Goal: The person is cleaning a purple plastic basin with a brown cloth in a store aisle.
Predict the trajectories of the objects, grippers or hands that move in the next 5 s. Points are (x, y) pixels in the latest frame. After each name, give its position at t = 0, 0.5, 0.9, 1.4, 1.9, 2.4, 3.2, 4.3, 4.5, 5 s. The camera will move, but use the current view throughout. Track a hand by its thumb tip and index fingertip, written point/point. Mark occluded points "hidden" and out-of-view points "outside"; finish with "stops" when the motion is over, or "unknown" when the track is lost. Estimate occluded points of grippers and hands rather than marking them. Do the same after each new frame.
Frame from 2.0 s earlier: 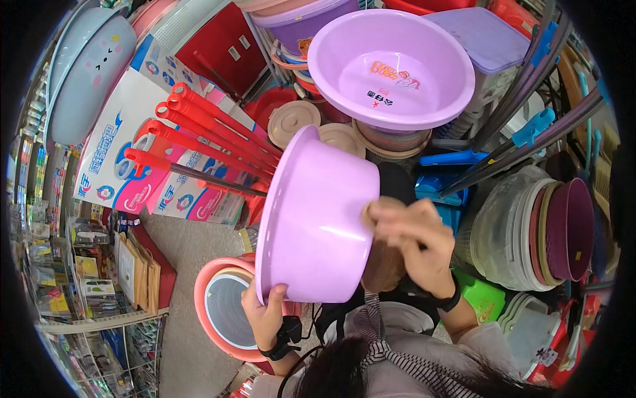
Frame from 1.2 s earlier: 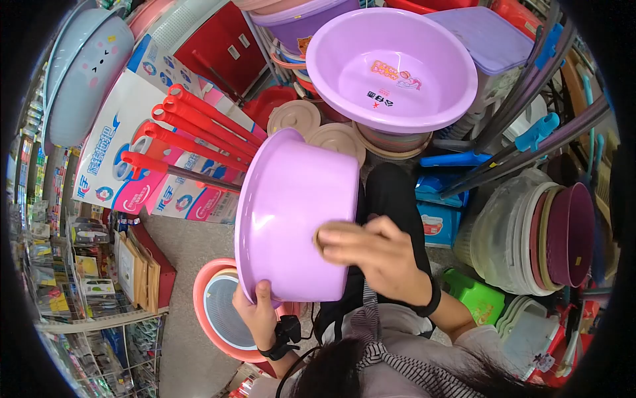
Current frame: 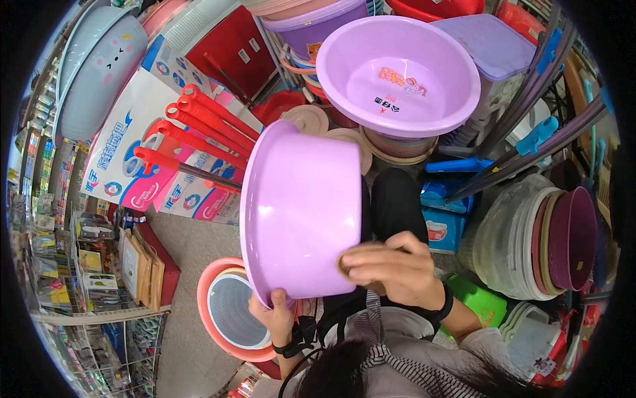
purple plastic basin: (301, 214) (334, 215) (322, 224) (341, 228) (340, 224) (343, 231) (303, 239) (333, 201) (326, 200) (332, 220)
brown cloth: (358, 256) (349, 234) (329, 258) (344, 214) (340, 194) (348, 243) (353, 279) (350, 246) (356, 263) (367, 229)
left hand: (279, 289)/(277, 277) (312, 289)/(301, 273) (301, 307)/(288, 275) (314, 302)/(305, 288) (315, 297)/(304, 290) (311, 303)/(301, 294) (280, 298)/(276, 287) (307, 280)/(300, 275) (293, 277)/(289, 266) (305, 280)/(283, 265)
right hand: (369, 270)/(352, 269) (367, 257)/(345, 242) (346, 285)/(320, 266) (363, 248)/(333, 233) (361, 230)/(332, 224) (367, 270)/(335, 267) (365, 293)/(337, 304) (350, 274)/(325, 262) (339, 293)/(312, 282) (379, 255)/(360, 239)

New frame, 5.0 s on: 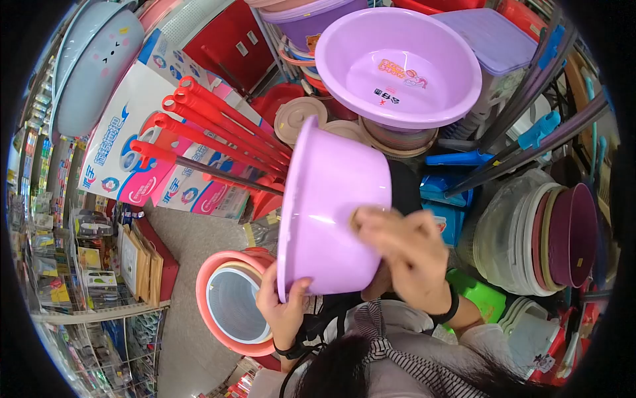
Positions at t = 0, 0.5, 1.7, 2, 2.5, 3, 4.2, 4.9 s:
purple plastic basin: (332, 212) (351, 211) (306, 219) (299, 231) (334, 216) (336, 215) (307, 236) (315, 208)
brown cloth: (368, 221) (344, 234) (350, 249) (346, 275) (353, 236) (349, 244) (347, 217) (364, 216)
left hand: (304, 273)/(282, 258) (322, 282)/(300, 263) (263, 284)/(258, 269) (262, 277)/(254, 271) (300, 282)/(282, 276) (301, 283)/(284, 277) (280, 295)/(265, 298) (292, 283)/(284, 274)
right hand: (380, 248)/(361, 231) (359, 263)/(336, 250) (357, 266)/(334, 267) (347, 302)/(323, 299) (361, 263)/(338, 254) (355, 267)/(324, 251) (352, 259)/(326, 253) (373, 246)/(347, 245)

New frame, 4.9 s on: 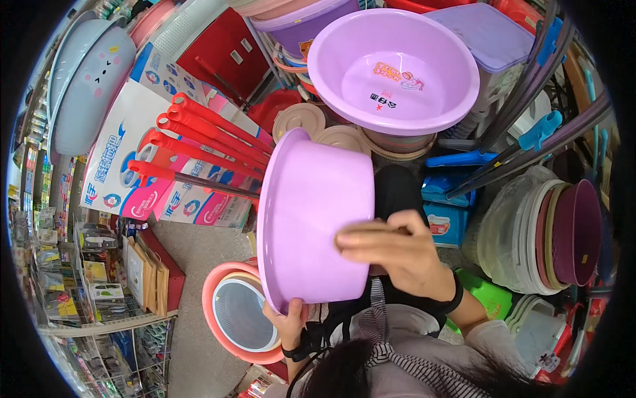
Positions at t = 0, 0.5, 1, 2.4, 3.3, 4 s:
purple plastic basin: (315, 221) (327, 235) (335, 210) (331, 218) (324, 233) (349, 210)
brown cloth: (363, 231) (362, 222) (350, 264) (357, 217) (349, 272) (344, 229)
left hand: (295, 297)/(287, 287) (315, 296)/(289, 290) (324, 286)/(299, 287) (316, 294)/(291, 288) (306, 295)/(288, 294) (332, 292)/(310, 282)
right hand: (373, 260)/(346, 262) (373, 258)/(348, 246) (343, 292)/(317, 280) (365, 238)/(341, 224) (356, 288)/(329, 279) (354, 264)/(328, 237)

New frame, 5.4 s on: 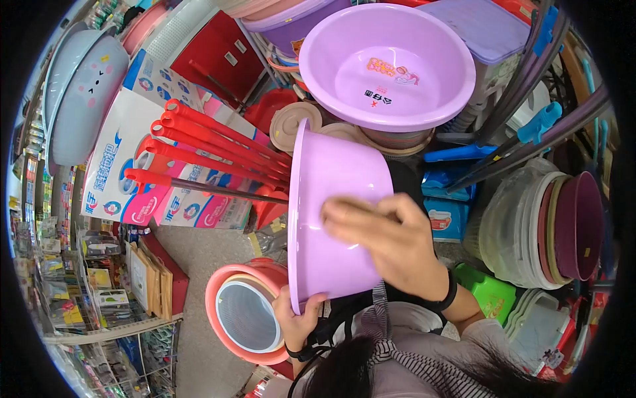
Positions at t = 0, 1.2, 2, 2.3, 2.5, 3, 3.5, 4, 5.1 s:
purple plastic basin: (339, 216) (340, 208) (313, 229) (344, 229) (340, 228) (351, 225) (340, 219) (336, 233) (329, 235)
brown cloth: (348, 206) (346, 271) (349, 263) (358, 202) (352, 253) (381, 200) (371, 259) (342, 260) (335, 221)
left hand: (329, 287)/(305, 283) (331, 296)/(314, 286) (314, 310)/(261, 275) (330, 309)/(287, 283) (324, 307)/(286, 289) (328, 312)/(299, 298) (314, 301)/(288, 284) (327, 311)/(305, 300) (322, 312)/(307, 301)
right hand: (367, 231)/(343, 213) (349, 302)/(321, 289) (363, 286)/(337, 275) (365, 241)/(343, 213) (361, 278)/(330, 263) (395, 231)/(372, 225) (375, 278)/(351, 277) (356, 290)/(328, 277) (340, 263)/(316, 243)

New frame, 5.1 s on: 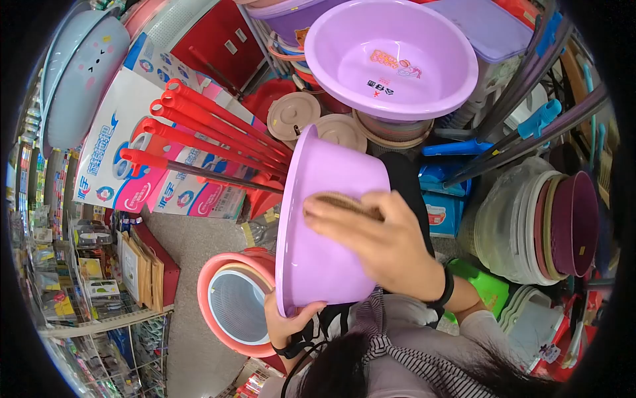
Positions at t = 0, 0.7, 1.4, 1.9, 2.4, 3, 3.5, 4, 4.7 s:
purple plastic basin: (331, 222) (327, 225) (334, 211) (326, 203) (330, 207) (333, 207) (334, 210) (328, 184) (329, 202)
brown cloth: (343, 203) (341, 202) (362, 227) (359, 228) (358, 205) (359, 178) (337, 227) (336, 224) (354, 181)
left hand: (323, 301)/(307, 289) (318, 304)/(303, 299) (311, 289)/(310, 289) (313, 289)/(312, 282) (308, 280)/(301, 279) (319, 283)/(303, 280) (314, 289)/(301, 286) (327, 277)/(309, 259) (321, 276)/(304, 270)
right hand: (347, 247)/(323, 225) (345, 258)/(317, 236) (363, 257)/(337, 248) (364, 257)/(339, 250) (361, 233)/(335, 223) (362, 214)/(338, 192) (343, 266)/(321, 248) (345, 256)/(326, 235) (374, 203)/(359, 187)

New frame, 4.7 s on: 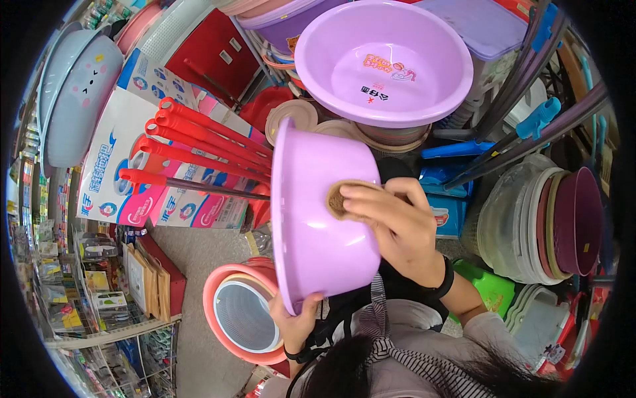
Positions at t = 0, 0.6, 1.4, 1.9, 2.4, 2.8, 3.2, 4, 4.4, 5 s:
purple plastic basin: (325, 215) (309, 214) (341, 219) (334, 222) (328, 240) (343, 226) (346, 220) (329, 233) (325, 234) (333, 234)
brown cloth: (346, 197) (337, 273) (346, 263) (343, 273) (332, 235) (352, 199) (344, 199) (349, 212) (329, 233) (325, 225)
left hand: (319, 288)/(303, 282) (301, 286)/(292, 280) (322, 305)/(306, 298) (308, 307)/(294, 291) (309, 310)/(291, 302) (322, 312)/(303, 303) (317, 300)/(302, 292) (313, 300)/(291, 296) (309, 301)/(284, 300) (314, 304)/(290, 307)
right hand: (367, 217)/(351, 203) (352, 287)/(337, 284) (341, 296)/(314, 284) (337, 303)/(315, 291) (350, 267)/(328, 250) (367, 231)/(351, 227) (359, 234)/(342, 219) (359, 240)/(345, 225) (343, 271)/(325, 257) (344, 262)/(323, 243)

